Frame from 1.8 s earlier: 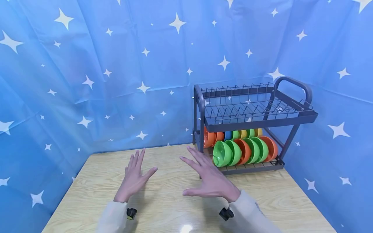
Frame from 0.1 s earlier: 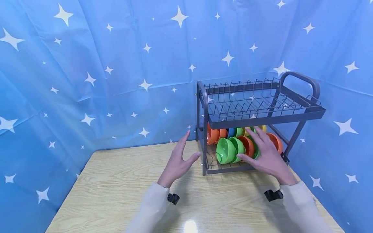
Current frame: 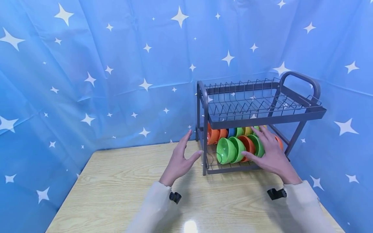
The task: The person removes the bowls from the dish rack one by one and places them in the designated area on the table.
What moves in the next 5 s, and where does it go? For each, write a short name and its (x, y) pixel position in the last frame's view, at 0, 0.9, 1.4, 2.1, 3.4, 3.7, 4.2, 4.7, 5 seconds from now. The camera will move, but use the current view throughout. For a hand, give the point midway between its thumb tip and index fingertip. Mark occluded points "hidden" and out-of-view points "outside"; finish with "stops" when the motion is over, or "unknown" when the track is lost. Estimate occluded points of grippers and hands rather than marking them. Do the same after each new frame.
orange plastic bowl: (279, 142) (279, 142) (279, 142) (270, 140) (270, 142) (271, 142) (272, 143) (273, 139) (274, 137)
left hand: (201, 140) (211, 133) stops
right hand: (252, 140) (281, 136) (281, 142) (282, 141) (280, 144) (281, 144) (280, 145) (280, 140) (280, 138)

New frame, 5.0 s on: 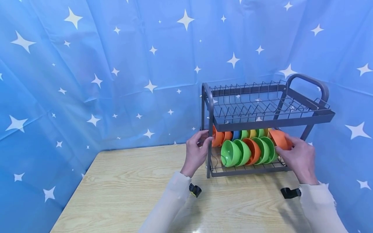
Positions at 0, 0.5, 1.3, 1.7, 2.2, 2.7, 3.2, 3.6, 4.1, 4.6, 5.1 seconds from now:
orange plastic bowl: (281, 140) (282, 138) (266, 137) (251, 142) (240, 147) (234, 155) (230, 160) (223, 163) (218, 168) (213, 172) (209, 170)
left hand: (217, 135) (217, 135) (217, 135) (217, 135) (217, 136) (217, 135) (215, 138) (217, 156) (221, 180) (217, 189) (212, 187)
right hand: (286, 141) (289, 138) (275, 137) (265, 141) (258, 145) (252, 151) (250, 155) (239, 158) (233, 160) (227, 164) (224, 163)

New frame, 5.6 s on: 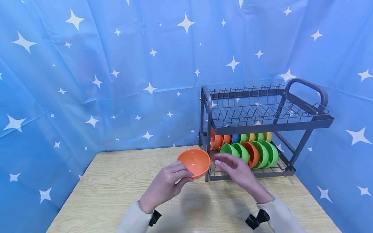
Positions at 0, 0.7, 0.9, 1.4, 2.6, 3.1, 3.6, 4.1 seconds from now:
orange plastic bowl: (194, 163) (171, 149) (165, 147) (153, 144) (143, 150) stops
left hand: (198, 179) (177, 162) (171, 158) (161, 152) (151, 158) (154, 158) (156, 151) (171, 146)
right hand: (219, 159) (217, 143) (215, 140) stops

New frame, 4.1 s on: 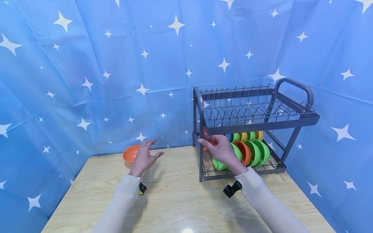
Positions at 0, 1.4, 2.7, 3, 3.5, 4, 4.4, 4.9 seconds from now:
green plastic bowl: (263, 152) (263, 152) (263, 152) (261, 152) (261, 150) (262, 144) (264, 140) (258, 137)
left hand: (165, 147) (204, 136) (210, 135) stops
right hand: (205, 139) (224, 137) (269, 144) (270, 145) (269, 145) (270, 141) (269, 138) (265, 135)

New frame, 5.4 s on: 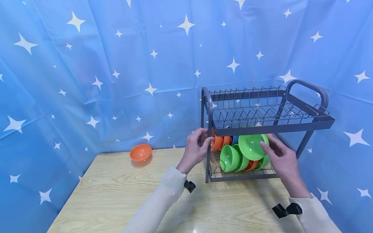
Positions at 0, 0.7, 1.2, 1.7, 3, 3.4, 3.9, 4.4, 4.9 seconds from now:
green plastic bowl: (254, 145) (237, 153) (230, 158) (222, 164) (207, 168) (200, 162) (186, 150) (175, 140) (167, 142)
left hand: (218, 136) (218, 136) (214, 142) (225, 177) (210, 182) (202, 177) (190, 164) (180, 152) (174, 151)
right hand: (270, 138) (256, 147) (249, 152) (237, 157) (224, 161) (222, 156) (220, 145) (213, 140) (213, 137)

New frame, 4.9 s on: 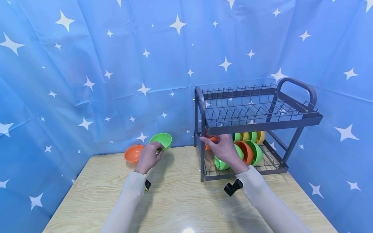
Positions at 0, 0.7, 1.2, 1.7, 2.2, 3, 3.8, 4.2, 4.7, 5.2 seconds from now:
green plastic bowl: (161, 142) (158, 150) stops
left hand: (168, 151) (166, 157) (166, 160) (170, 158) (180, 154) (204, 148) (210, 133) stops
right hand: (206, 136) (206, 137) (206, 136) (206, 137) (206, 137) (206, 137) (230, 136) (247, 136) (258, 143) (262, 148)

